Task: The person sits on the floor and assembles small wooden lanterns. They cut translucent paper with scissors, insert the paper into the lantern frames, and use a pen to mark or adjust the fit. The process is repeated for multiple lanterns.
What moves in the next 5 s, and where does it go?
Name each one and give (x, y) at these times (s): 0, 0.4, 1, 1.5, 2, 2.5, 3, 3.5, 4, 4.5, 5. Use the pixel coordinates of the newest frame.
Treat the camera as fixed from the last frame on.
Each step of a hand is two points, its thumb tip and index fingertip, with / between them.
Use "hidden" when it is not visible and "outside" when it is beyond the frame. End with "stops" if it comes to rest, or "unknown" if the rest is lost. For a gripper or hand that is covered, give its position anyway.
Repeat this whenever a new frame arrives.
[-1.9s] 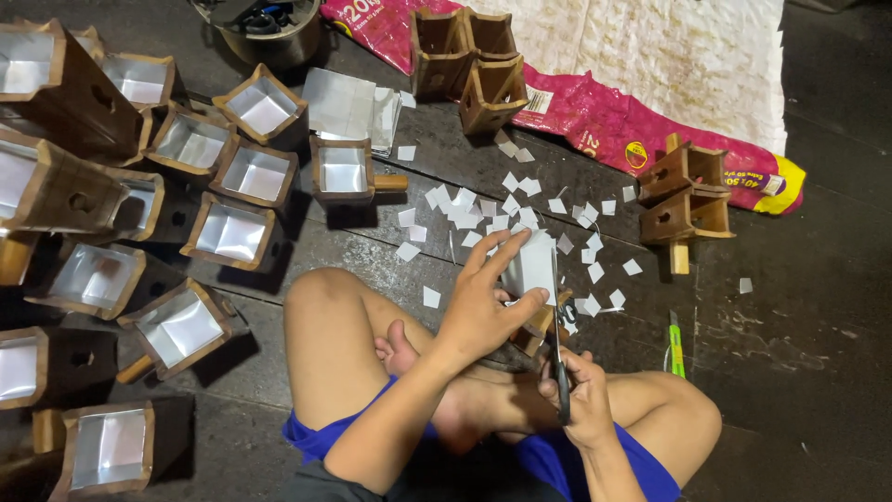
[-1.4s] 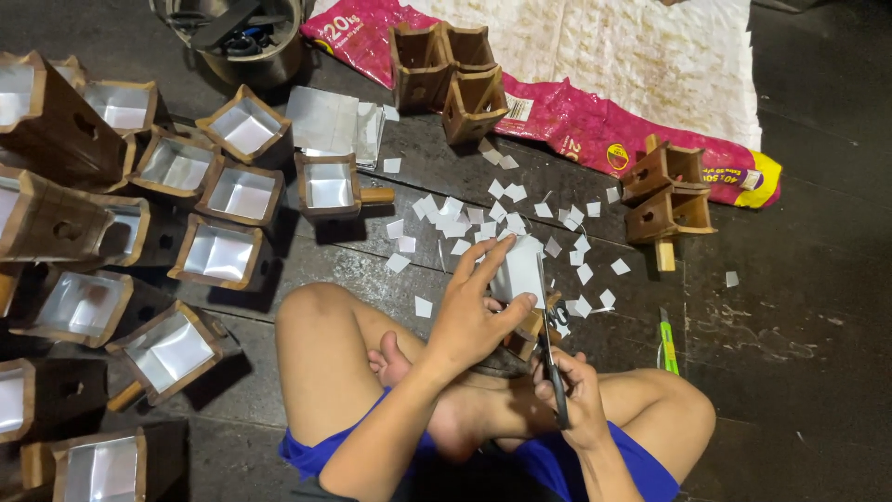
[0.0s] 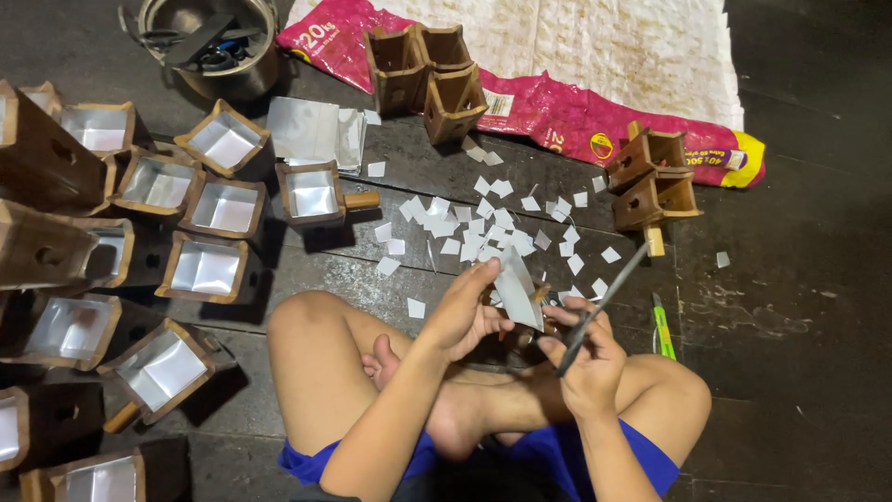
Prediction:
black-handled scissors: (592, 315) (572, 324) (593, 296) (553, 353) (554, 352) (556, 352) (557, 347) (559, 347) (562, 348) stops
folded silvery paper liner: (517, 290) (517, 285) (533, 292) (515, 273) (515, 270) (513, 270) (515, 273) (519, 275) (529, 285) (532, 288) (536, 290)
left hand: (490, 265)/(509, 268) (494, 256)/(523, 292) (540, 312)/(522, 256) (520, 295)/(501, 244) (525, 296)/(500, 242) (525, 295)/(500, 241) (525, 296)/(502, 244) (529, 297)/(507, 245) (533, 304)/(516, 252) (537, 309)/(521, 259) (540, 313)/(524, 262)
right hand: (539, 345)/(552, 317) (536, 328)/(556, 319) (548, 325)/(562, 322) (540, 395)/(535, 375) (545, 392)/(538, 379) (542, 388)/(537, 374) (541, 386)/(540, 377) (544, 386)/(554, 393) (552, 388)/(547, 391) (556, 388)/(552, 395) (563, 392)/(545, 389)

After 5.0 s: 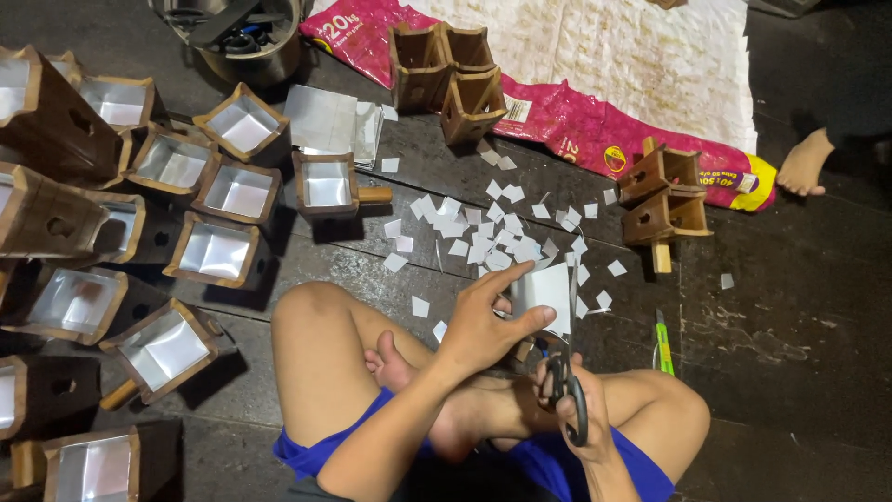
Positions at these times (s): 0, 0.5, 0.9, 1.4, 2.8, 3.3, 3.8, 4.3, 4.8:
black-handled scissors: (570, 360) (570, 356) (566, 356) (574, 363) (644, 333) (588, 315) (563, 326) (564, 317) (564, 317)
folded silvery paper liner: (544, 297) (544, 303) (544, 302) (551, 311) (552, 310) (513, 288) (497, 317) (548, 371) (627, 346)
wooden lantern frame with peg: (525, 343) (525, 343) (525, 343) (525, 343) (525, 343) (525, 343) (525, 343) (525, 343) (511, 302)
left hand: (546, 320)/(533, 268) (549, 326)/(536, 271) (548, 326)/(537, 274) (551, 333)/(544, 282) (550, 334)/(547, 280) (478, 264)/(517, 276) (472, 278)/(512, 296) (530, 316)/(543, 353) (467, 299)/(471, 284)
right hand: (565, 401)/(545, 395) (556, 398)/(549, 398) (548, 395)/(544, 396) (564, 409)/(544, 384) (619, 370)/(594, 364) (590, 343)/(612, 327) (579, 329)/(581, 325) (537, 404)/(573, 334) (595, 373)/(665, 328)

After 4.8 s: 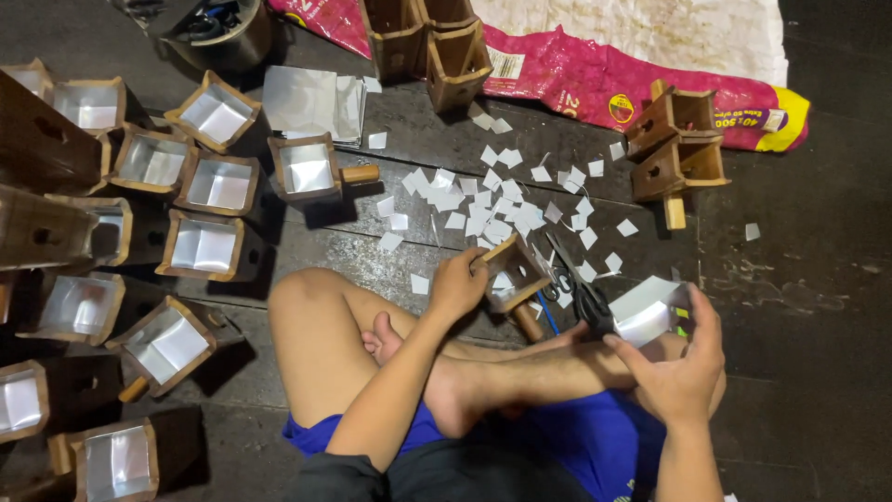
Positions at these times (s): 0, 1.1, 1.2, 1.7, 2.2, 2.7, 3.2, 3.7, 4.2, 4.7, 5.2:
folded silvery paper liner: (647, 311) (500, 280) (500, 283) (500, 283) (501, 283) (503, 282) (501, 287) (495, 290) (486, 297) (491, 290) (486, 289)
wooden lantern frame with peg: (510, 273) (498, 284) (498, 287) (504, 290) (505, 302) (514, 302) (519, 297) (518, 293) (511, 282) (531, 261) (526, 274)
left hand: (478, 268)/(482, 252) (479, 258)/(482, 250) (469, 256)/(480, 250) (486, 279)/(481, 248) (485, 282)/(485, 243) (485, 295)/(475, 251) (488, 294)/(471, 254) (477, 280)/(478, 255) (474, 285)/(472, 268) (486, 294)/(467, 259) (469, 296)/(468, 255)
right hand: (612, 341)/(690, 289) (495, 320)/(505, 251) (494, 319)/(504, 257) (502, 316)/(506, 259) (501, 312)/(509, 257) (507, 307)/(543, 252) (518, 283)/(528, 267) (510, 279)/(517, 267) (486, 273)/(495, 269) (486, 316)/(515, 260) (484, 308)/(509, 263)

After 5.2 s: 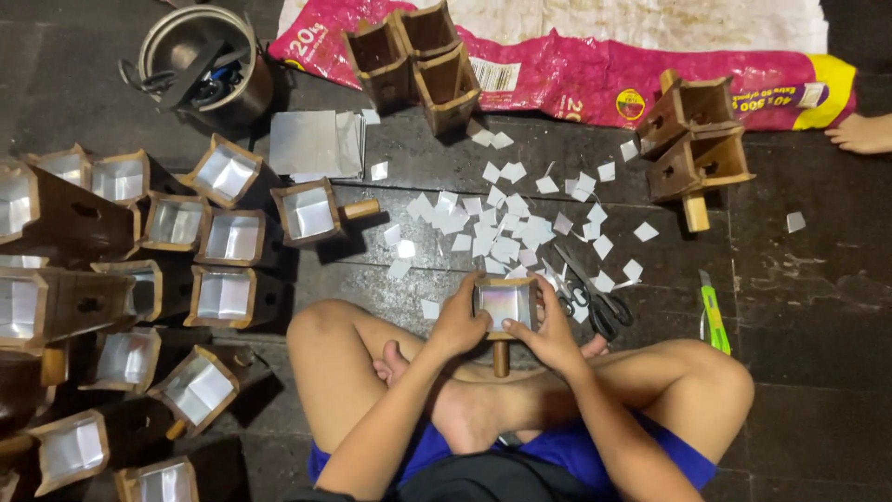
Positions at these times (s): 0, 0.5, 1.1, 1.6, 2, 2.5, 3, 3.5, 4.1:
folded silvery paper liner: (505, 305) (504, 310) (504, 315) (506, 314) (499, 312) (506, 316) (506, 326) (512, 335) (502, 316)
wooden lantern frame with peg: (505, 310) (504, 315) (504, 319) (505, 317) (499, 316) (505, 321) (505, 330) (510, 337) (502, 321)
left hand: (485, 314)/(484, 272) (487, 306)/(481, 282) (485, 302)/(482, 289) (485, 304)/(471, 291) (475, 314)/(469, 297) (493, 310)/(479, 290) (479, 317)/(476, 309) (488, 317)/(485, 305) (477, 321)/(470, 309)
right hand: (504, 324)/(530, 275) (519, 301)/(524, 275) (506, 281)/(511, 285) (513, 294)/(531, 276) (514, 316)/(527, 294) (517, 319)/(534, 298) (508, 300)/(506, 295) (495, 302)/(508, 296) (531, 289)/(546, 279)

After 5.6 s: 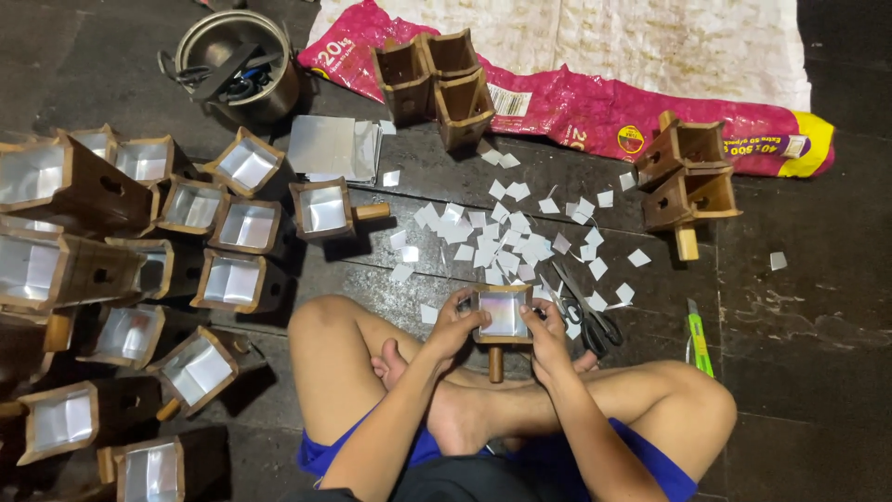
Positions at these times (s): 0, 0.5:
right hand: (527, 306)/(532, 301) (503, 332)/(529, 300)

